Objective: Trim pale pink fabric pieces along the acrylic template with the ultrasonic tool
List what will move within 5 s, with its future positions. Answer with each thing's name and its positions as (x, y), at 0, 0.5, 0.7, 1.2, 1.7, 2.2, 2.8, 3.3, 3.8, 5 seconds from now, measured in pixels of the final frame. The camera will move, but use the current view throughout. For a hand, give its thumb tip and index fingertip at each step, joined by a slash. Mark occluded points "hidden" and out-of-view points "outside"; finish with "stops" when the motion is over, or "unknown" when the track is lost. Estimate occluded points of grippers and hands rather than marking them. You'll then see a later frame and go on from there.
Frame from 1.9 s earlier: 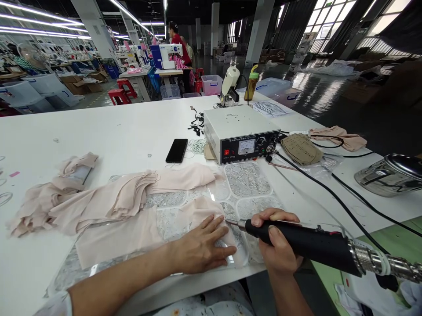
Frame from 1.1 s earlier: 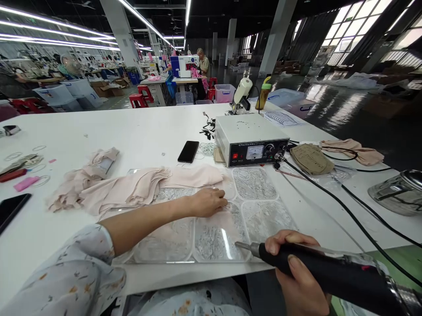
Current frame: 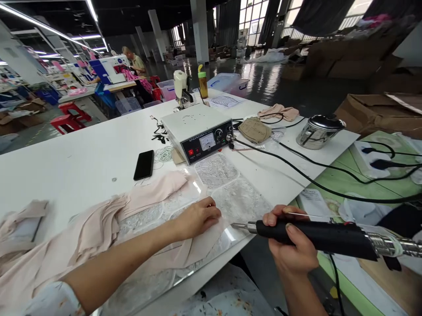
black handheld ultrasonic tool: (316, 237) (315, 235) (311, 233) (310, 237) (300, 237) (293, 235) (293, 236) (296, 239) (296, 238) (289, 232)
left hand: (216, 218)/(220, 218) (215, 218)/(215, 222) (215, 217)/(215, 222) (214, 223)/(221, 227) (217, 224)/(221, 228) (216, 227)/(224, 233) (215, 228)/(224, 231) (214, 227)/(223, 230) (215, 228)/(223, 231) (215, 228)/(220, 233)
right hand: (289, 226)/(286, 214) (288, 225)/(287, 212) (287, 224)/(284, 211) (285, 227)/(281, 214) (286, 227)/(283, 216) (286, 230)/(284, 219) (285, 231)/(283, 221) (286, 236)/(285, 222) (286, 236)/(284, 221) (279, 228)/(278, 218)

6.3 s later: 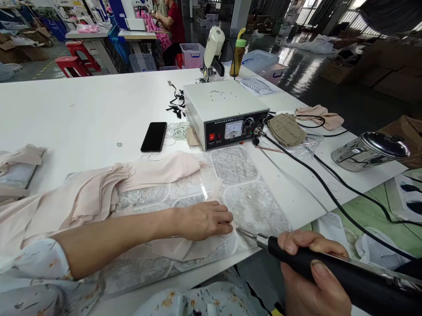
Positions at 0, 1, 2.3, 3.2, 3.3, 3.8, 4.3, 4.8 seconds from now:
black handheld ultrasonic tool: (333, 273) (360, 281) (341, 260) (360, 281) (359, 280) (356, 279) (342, 277) (346, 280)
pale pink fabric piece: (200, 244) (211, 232) (207, 232) (209, 237) (209, 237) (210, 235) (207, 234) (208, 233)
left hand: (223, 228)/(229, 232) (224, 230)/(234, 228) (222, 231)/(233, 226) (218, 239)/(231, 232) (218, 238)/(232, 230) (219, 232)/(226, 228) (218, 232)/(226, 225) (216, 230)/(232, 226)
right hand: (316, 258)/(314, 252) (317, 251)/(316, 243) (302, 236)/(299, 229) (313, 252)/(315, 252) (316, 251)/(314, 251) (315, 255)/(316, 254) (314, 259)/(312, 259) (315, 256)/(314, 255)

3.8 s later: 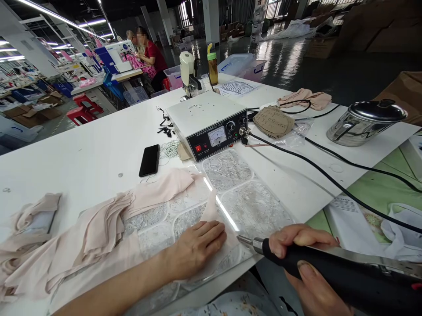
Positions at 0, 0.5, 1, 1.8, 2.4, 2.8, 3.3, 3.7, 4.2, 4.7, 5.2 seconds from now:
black handheld ultrasonic tool: (343, 273) (328, 273) (332, 276) (325, 264) (314, 254) (305, 249) (303, 245) (301, 243) (319, 264) (335, 283) (325, 273)
pale pink fabric piece: (210, 248) (208, 248) (209, 246) (212, 246) (212, 246) (211, 245) (211, 244) (212, 244) (210, 247) (210, 259) (208, 255)
left hand: (218, 244)/(227, 238) (218, 244)/(226, 234) (216, 242)/(232, 235) (218, 248)/(234, 236) (217, 247)/(234, 235) (218, 249)/(233, 237) (218, 249)/(234, 237) (217, 249)/(234, 238) (216, 250)/(232, 243) (211, 254)/(225, 246) (210, 240)/(221, 234)
right hand: (301, 253)/(303, 252) (298, 257)/(300, 258) (300, 254)/(301, 253) (293, 250)/(293, 242) (278, 242)/(278, 237) (269, 233)/(272, 229) (266, 230)/(268, 224) (264, 230)/(267, 227) (283, 248)/(282, 241) (296, 265)/(292, 256) (284, 258)/(282, 247)

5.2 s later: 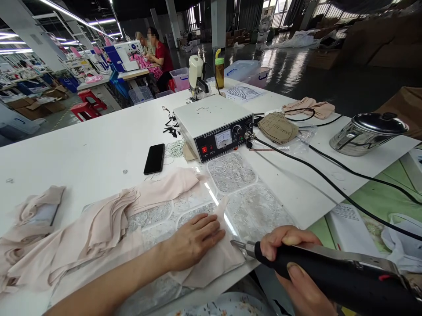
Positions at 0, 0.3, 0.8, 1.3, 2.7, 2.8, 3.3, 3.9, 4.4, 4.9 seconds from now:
black handheld ultrasonic tool: (333, 273) (330, 277) (338, 284) (338, 285) (348, 288) (348, 288) (345, 283) (345, 278) (301, 228) (299, 222)
left hand: (215, 239)/(225, 234) (218, 237)/(224, 234) (226, 234)/(217, 237) (227, 232)/(217, 235) (225, 230)/(221, 233) (226, 230)/(221, 233) (229, 233)/(219, 232) (230, 234)/(217, 236) (228, 234)/(217, 236) (226, 234)/(216, 236)
right hand: (292, 258)/(290, 247) (291, 265)/(291, 253) (296, 269)/(297, 261) (297, 268)/(298, 259) (296, 268)/(299, 259) (295, 269)/(299, 258) (298, 273)/(300, 257) (305, 262)/(307, 249) (259, 210)/(267, 201) (257, 206)/(265, 199)

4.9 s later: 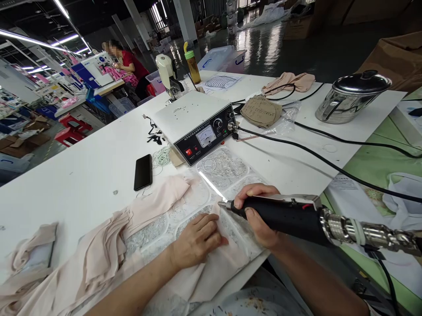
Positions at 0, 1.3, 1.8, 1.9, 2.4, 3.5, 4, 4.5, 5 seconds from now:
black handheld ultrasonic tool: (290, 217) (309, 235) (309, 236) (313, 237) (306, 235) (306, 238) (294, 232) (285, 228) (285, 228)
left hand: (225, 238)/(215, 242) (226, 240)/(220, 239) (226, 239)/(221, 236) (227, 239)/(221, 236) (227, 240)/(221, 236) (226, 239)/(221, 235) (227, 240)/(220, 236) (227, 240)/(218, 237) (227, 241)/(217, 239)
right hand: (246, 206)/(252, 197) (279, 228)/(277, 220) (272, 228)/(269, 220) (275, 229)/(272, 221) (271, 229)/(267, 222) (262, 235)/(265, 227) (263, 226)/(263, 220) (254, 221)/(256, 217) (255, 221)/(256, 217)

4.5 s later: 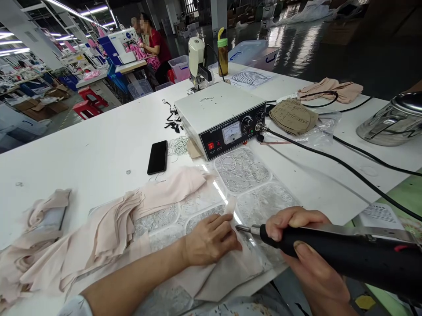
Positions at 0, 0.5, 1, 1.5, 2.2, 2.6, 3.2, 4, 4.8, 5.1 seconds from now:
black handheld ultrasonic tool: (340, 252) (340, 252) (341, 256) (341, 258) (338, 252) (332, 248) (328, 240) (328, 233) (370, 256) (392, 283)
left hand: (243, 243)/(232, 238) (242, 245)/(231, 239) (242, 245)/(231, 239) (242, 244)/(232, 238) (242, 245)/(231, 239) (241, 244)/(232, 238) (242, 244)/(232, 239) (242, 244)/(232, 237) (226, 240)/(227, 231) (215, 267)/(209, 259)
right hand: (295, 235)/(296, 230) (296, 235)/(296, 230) (302, 240)/(300, 235) (300, 242)/(299, 237) (292, 240)/(295, 233) (285, 234)/(290, 229) (285, 227)/(286, 222) (286, 219)/(287, 213) (329, 241)/(330, 227) (359, 266)/(360, 248)

